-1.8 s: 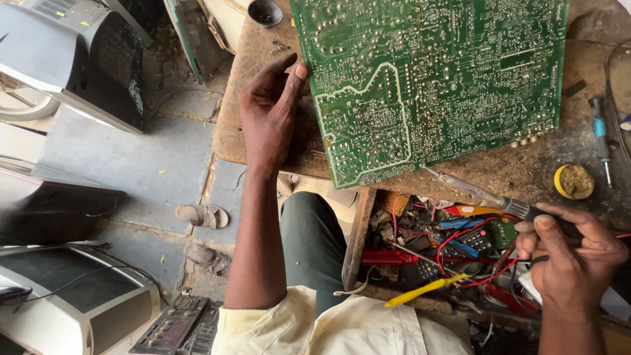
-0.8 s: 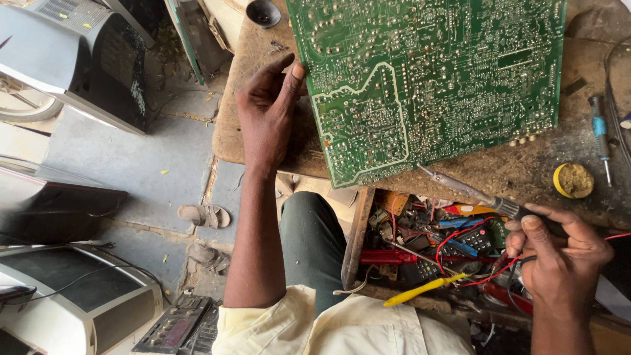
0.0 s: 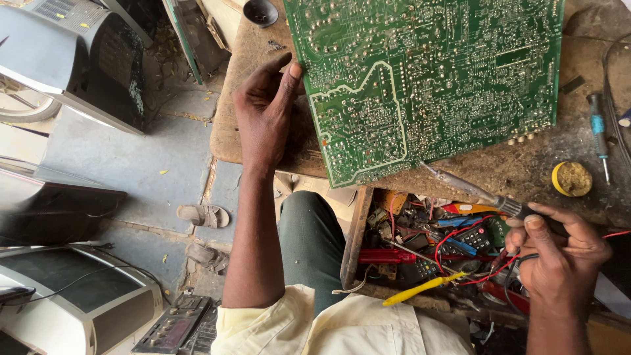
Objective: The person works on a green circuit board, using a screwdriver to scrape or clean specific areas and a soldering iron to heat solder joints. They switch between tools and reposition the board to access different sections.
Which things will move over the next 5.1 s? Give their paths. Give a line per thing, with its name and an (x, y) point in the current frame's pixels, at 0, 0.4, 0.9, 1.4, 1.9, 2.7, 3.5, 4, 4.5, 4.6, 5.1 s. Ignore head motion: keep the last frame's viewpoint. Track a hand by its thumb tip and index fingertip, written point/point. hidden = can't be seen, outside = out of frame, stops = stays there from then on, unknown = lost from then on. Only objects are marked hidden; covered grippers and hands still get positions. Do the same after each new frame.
soldering iron: (510, 207) (510, 207) (505, 217) (501, 220) (505, 223) (505, 225) (492, 225) (494, 231) stops
green circuit board: (429, 71) (428, 67) (425, 88) (426, 94) (426, 98) (427, 97) (428, 99) (428, 106) stops
left hand: (295, 70)/(290, 52) (290, 64)/(284, 45) (298, 86)/(292, 68) (299, 92)/(294, 74) (301, 98)/(295, 79) (297, 95)/(292, 76) (296, 99)/(290, 78) (299, 104)/(291, 84) (299, 108)/(293, 87) stops
right hand: (531, 220)/(530, 215) (531, 219)/(530, 213) (525, 228)/(524, 227) (521, 232)/(520, 230) (526, 235)/(524, 236) (526, 235)/(525, 237) (516, 236)/(512, 233) (516, 241)/(512, 238) stops

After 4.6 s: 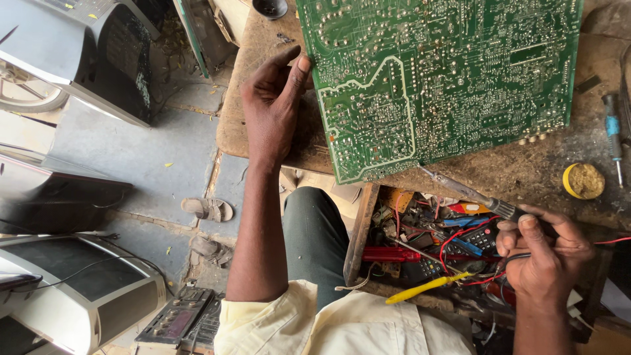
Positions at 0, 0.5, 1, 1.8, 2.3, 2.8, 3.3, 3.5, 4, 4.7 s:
soldering iron: (503, 209) (500, 211) (503, 211) (502, 210) (508, 219) (615, 218) (504, 216) (503, 215) (500, 214) (501, 210)
right hand: (527, 220)/(525, 218) (525, 221)/(522, 218) (527, 221)/(524, 217) (528, 217)/(522, 221) (541, 224)/(530, 229) (604, 260)/(584, 253) (527, 236)/(527, 233) (525, 231)/(527, 225) (522, 229)/(525, 223) (524, 223)/(523, 220)

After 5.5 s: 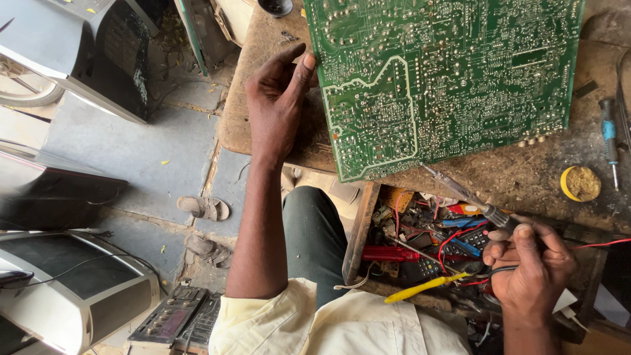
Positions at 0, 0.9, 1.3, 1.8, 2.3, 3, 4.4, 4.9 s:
right hand: (524, 229)/(517, 230) (518, 230)/(514, 223) (517, 229)/(514, 222) (519, 224)/(512, 221) (526, 218)/(515, 221) outside (517, 230)/(516, 220) (516, 226)/(512, 219)

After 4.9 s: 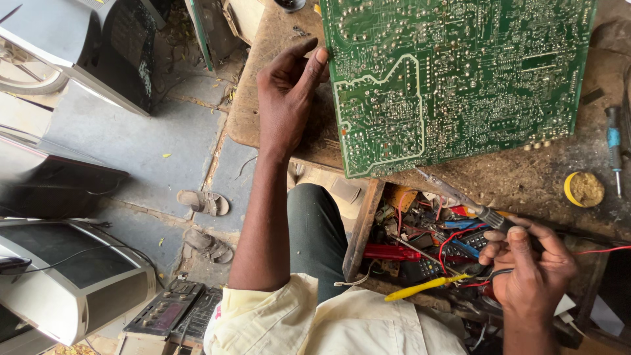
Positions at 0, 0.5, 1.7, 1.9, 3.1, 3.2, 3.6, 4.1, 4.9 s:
soldering iron: (493, 219) (499, 220) (500, 220) (498, 222) (489, 220) (489, 220) (492, 218) (493, 220) (549, 238)
right hand: (516, 232)/(512, 225) (524, 235)/(520, 229) (523, 236)/(521, 233) (524, 237)/(520, 234) (514, 234)/(509, 228) (514, 233)/(509, 228) (522, 227)/(514, 227) (521, 224)/(515, 224) (573, 265)/(564, 258)

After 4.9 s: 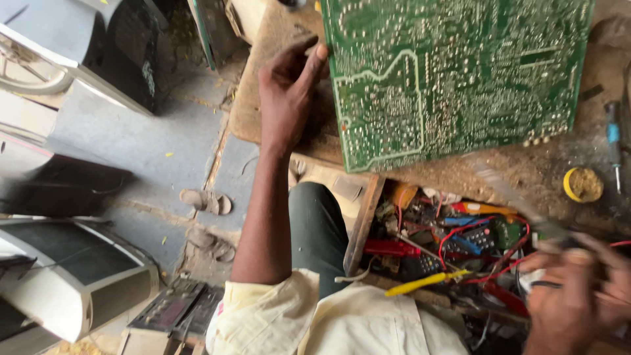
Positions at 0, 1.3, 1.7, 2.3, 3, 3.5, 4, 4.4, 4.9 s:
soldering iron: (548, 230) (490, 212) (489, 212) (621, 221) (485, 216) (482, 215) stops
right hand: (573, 256)/(563, 250) (514, 226)/(512, 223) (513, 226)/(511, 219) (599, 261)/(603, 249) (508, 231)/(506, 223) (504, 230)/(503, 221) (501, 227)/(497, 221) (509, 229)/(504, 222) (507, 223)/(500, 219)

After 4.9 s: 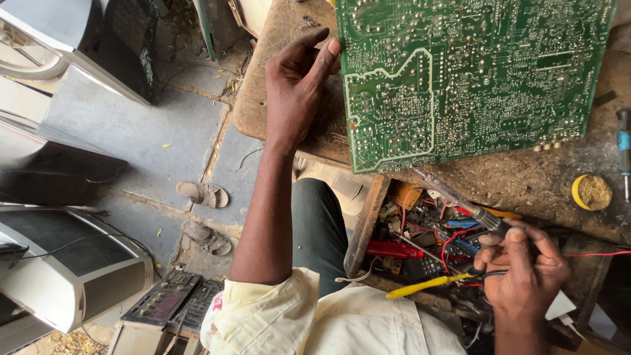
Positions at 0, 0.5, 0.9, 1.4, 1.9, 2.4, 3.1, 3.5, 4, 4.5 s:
soldering iron: (489, 221) (488, 215) (501, 222) (520, 231) (489, 220) (488, 219) (480, 220) (487, 219) (485, 216) (483, 217)
right hand: (516, 233)/(509, 228) (522, 221)/(513, 224) outside/(616, 276) (549, 252)/(547, 245) (513, 236)/(510, 229) (512, 236)/(510, 227) (507, 236)/(502, 229) (512, 235)/(510, 230) (508, 235)/(509, 225) (506, 235)/(507, 228)

